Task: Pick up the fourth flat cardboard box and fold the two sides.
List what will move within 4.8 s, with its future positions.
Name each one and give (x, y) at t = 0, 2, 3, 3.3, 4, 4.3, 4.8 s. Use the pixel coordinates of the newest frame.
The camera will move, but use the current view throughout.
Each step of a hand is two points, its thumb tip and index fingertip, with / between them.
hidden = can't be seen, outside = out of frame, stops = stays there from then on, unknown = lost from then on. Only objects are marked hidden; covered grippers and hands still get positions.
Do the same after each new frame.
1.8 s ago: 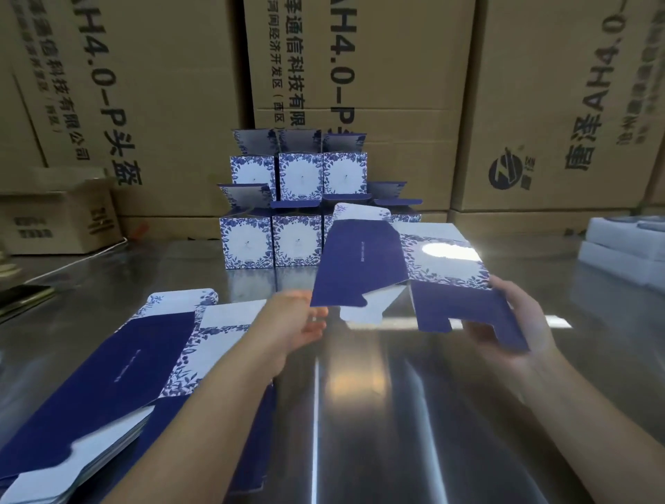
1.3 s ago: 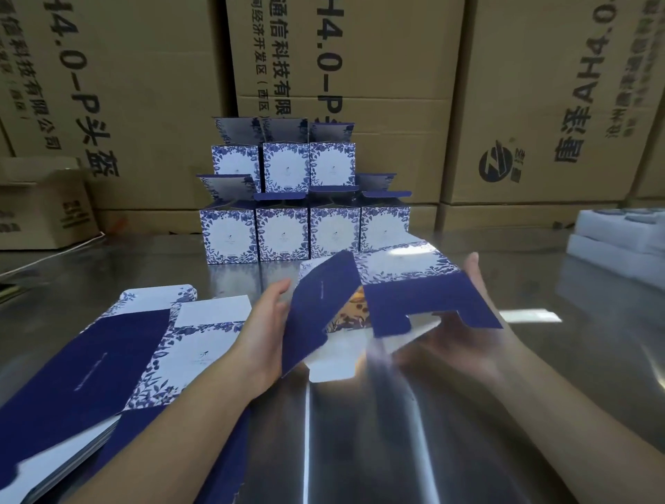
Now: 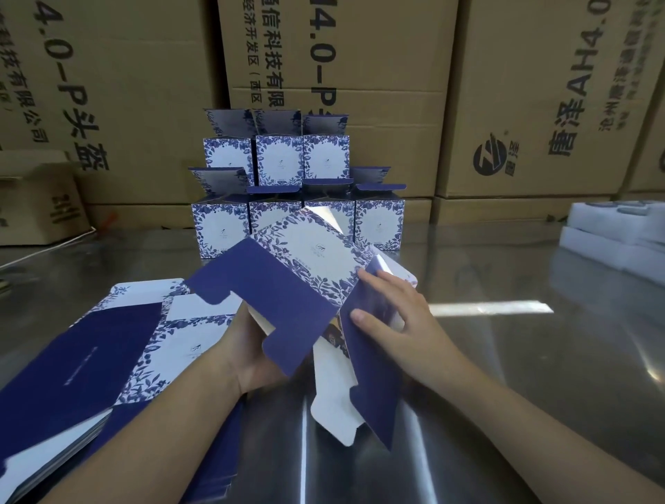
blue and white floral cardboard box: (317, 301) (328, 308) (356, 279) (366, 284) stops
left hand: (313, 277)/(346, 302) (299, 283)/(309, 291) (323, 278)/(368, 278) (337, 299)/(381, 284) (303, 269)/(346, 282) (341, 314)/(361, 279) (389, 345)/(373, 286)
right hand: (358, 314)/(355, 272) (358, 318)/(349, 282) (361, 308)/(366, 257) (366, 310)/(360, 261) (381, 291)/(373, 256) (368, 300)/(362, 264) (356, 305)/(358, 270)

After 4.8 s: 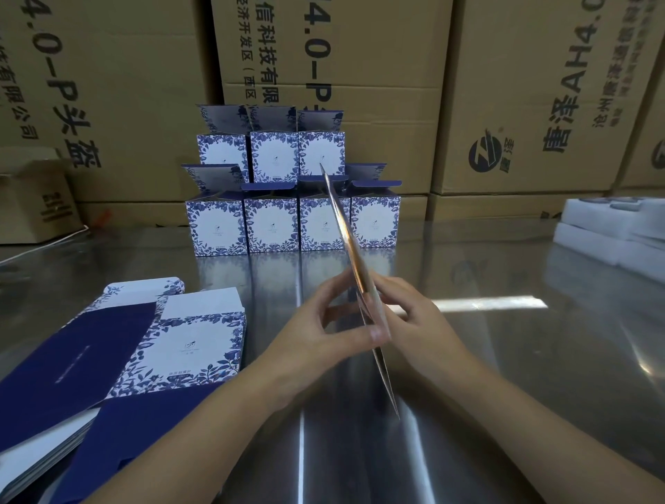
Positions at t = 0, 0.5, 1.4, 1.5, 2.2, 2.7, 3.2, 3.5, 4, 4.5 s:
blue and white floral cardboard box: (361, 281) (361, 282) (354, 280) (350, 280) (343, 273) (341, 268) (364, 257) (380, 258) (377, 258) (370, 267)
left hand: (384, 341)/(368, 282) (356, 343)/(362, 270) (335, 328)/(337, 260) (321, 331)/(322, 260) (272, 291)/(271, 247) (261, 278)/(258, 251) (320, 288)/(322, 240) (351, 305)/(362, 257) (345, 299)/(357, 250) (363, 313)/(369, 264)
right hand: (351, 301)/(353, 266) (373, 285)/(364, 257) (377, 283)/(386, 239) (381, 287)/(383, 242) (422, 283)/(405, 261) (414, 288)/(411, 260) (396, 281)/(394, 256) (366, 290)/(366, 273) (379, 286)/(376, 263) (366, 297)/(361, 264)

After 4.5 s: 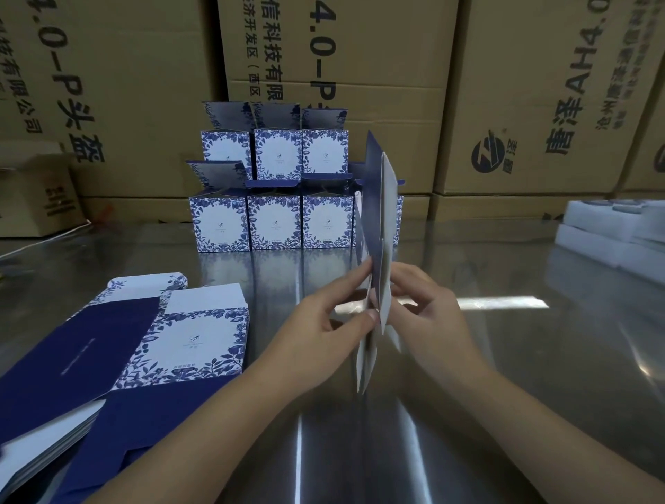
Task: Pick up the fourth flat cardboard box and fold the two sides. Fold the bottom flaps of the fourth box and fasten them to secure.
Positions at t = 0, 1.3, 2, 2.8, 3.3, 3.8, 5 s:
blue and white floral cardboard box: (374, 265) (350, 300) (347, 298) (348, 297) (348, 302) (354, 320) (360, 332)
left hand: (367, 310)/(374, 261) (283, 313)/(301, 315) (305, 287)/(301, 252) (300, 285)/(319, 267) (315, 291)/(314, 241) (331, 296)/(333, 278) (362, 299)/(369, 278)
right hand: (370, 294)/(366, 262) (398, 275)/(397, 248) (394, 287)/(396, 262) (394, 288)/(385, 280) (394, 302)/(382, 260) (381, 298)/(375, 278) (370, 299)/(365, 281)

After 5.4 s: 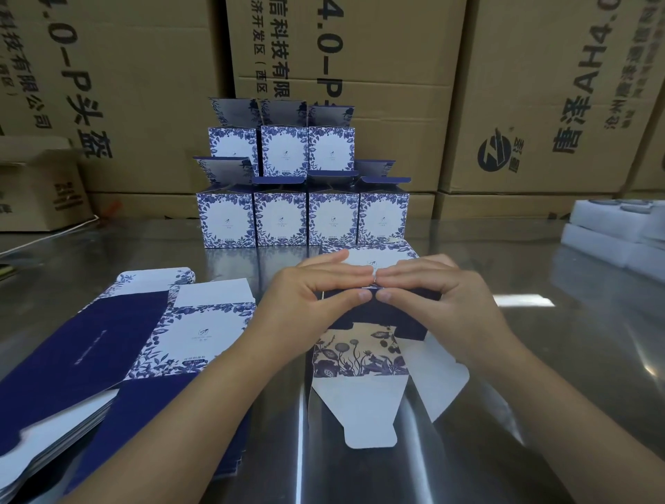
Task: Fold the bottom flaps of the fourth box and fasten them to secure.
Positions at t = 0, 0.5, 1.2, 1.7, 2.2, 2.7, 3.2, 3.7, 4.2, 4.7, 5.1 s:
blue and white floral cardboard box: (369, 324) (368, 324) (354, 314) (354, 313) (352, 316) (356, 322) (357, 322) (362, 318) stops
left hand: (368, 291)/(378, 271) (349, 294)/(360, 274) (328, 282)/(340, 267) (331, 282)/(343, 267) (351, 290)/(361, 269) (369, 289)/(375, 265) (367, 288)/(375, 270) (331, 281)/(335, 270) (324, 277)/(331, 272) (349, 290)/(354, 266) (359, 287)/(364, 269)
right hand: (381, 294)/(374, 281) (375, 296)/(377, 277) (398, 285)/(393, 270) (400, 278)/(394, 269) (377, 294)/(378, 273) (377, 297)/(372, 271) (378, 295)/(371, 278) (385, 286)/(384, 272) (385, 286)/(387, 272) (378, 295)/(377, 275) (371, 296)/(371, 277)

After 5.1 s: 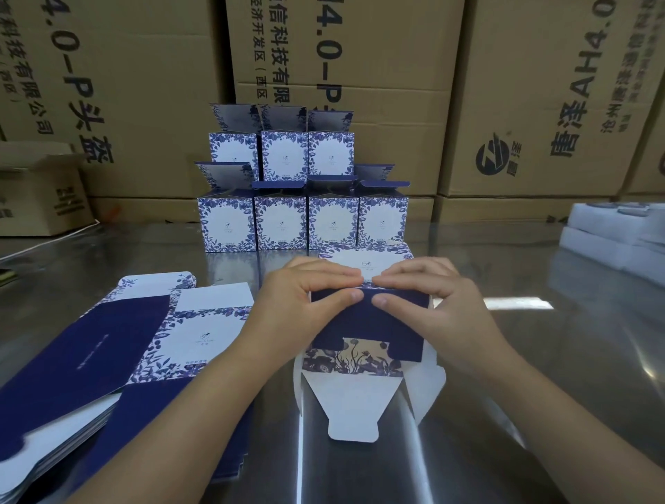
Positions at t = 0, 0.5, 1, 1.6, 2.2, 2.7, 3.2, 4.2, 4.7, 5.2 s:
blue and white floral cardboard box: (364, 322) (363, 323) (352, 320) (352, 320) (340, 299) (356, 277) (359, 291) (356, 298) (357, 306) (356, 305)
left hand: (359, 291)/(364, 273) (361, 290)/(367, 275) (342, 283)/(348, 267) (341, 283)/(346, 267) (317, 264)/(320, 250) (310, 264)/(310, 250) (320, 289)/(316, 267) (338, 277)/(331, 226) (346, 297)/(356, 266) (343, 294)/(355, 266)
right hand: (372, 300)/(371, 281) (378, 295)/(371, 283) (395, 291)/(389, 280) (396, 289)/(399, 286) (399, 273)/(384, 285) (432, 250)/(408, 253) (417, 279)/(397, 256) (406, 283)/(387, 273) (413, 294)/(386, 270) (394, 289)/(390, 269)

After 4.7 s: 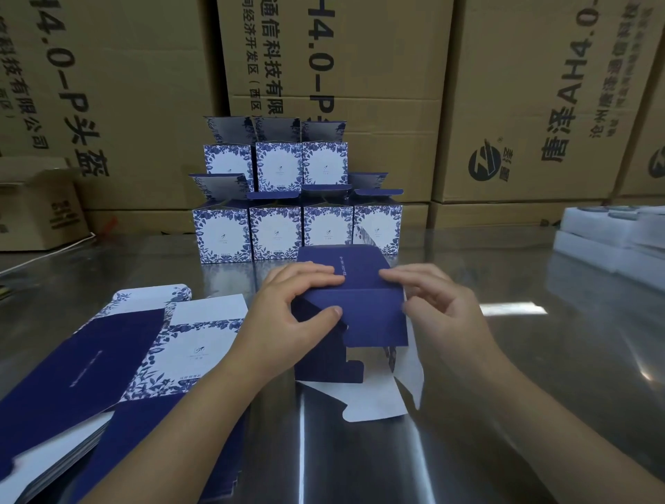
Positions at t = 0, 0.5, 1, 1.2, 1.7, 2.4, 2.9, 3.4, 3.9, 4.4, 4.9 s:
right hand: (405, 304)/(378, 282) (386, 299)/(382, 280) (389, 298)/(388, 282) (384, 296)/(378, 283) (353, 301)/(351, 283) (368, 303)/(366, 284) (379, 302)/(379, 283) (377, 296)/(378, 290) (376, 293)/(379, 289) (356, 301)/(357, 284) (359, 296)/(359, 281)

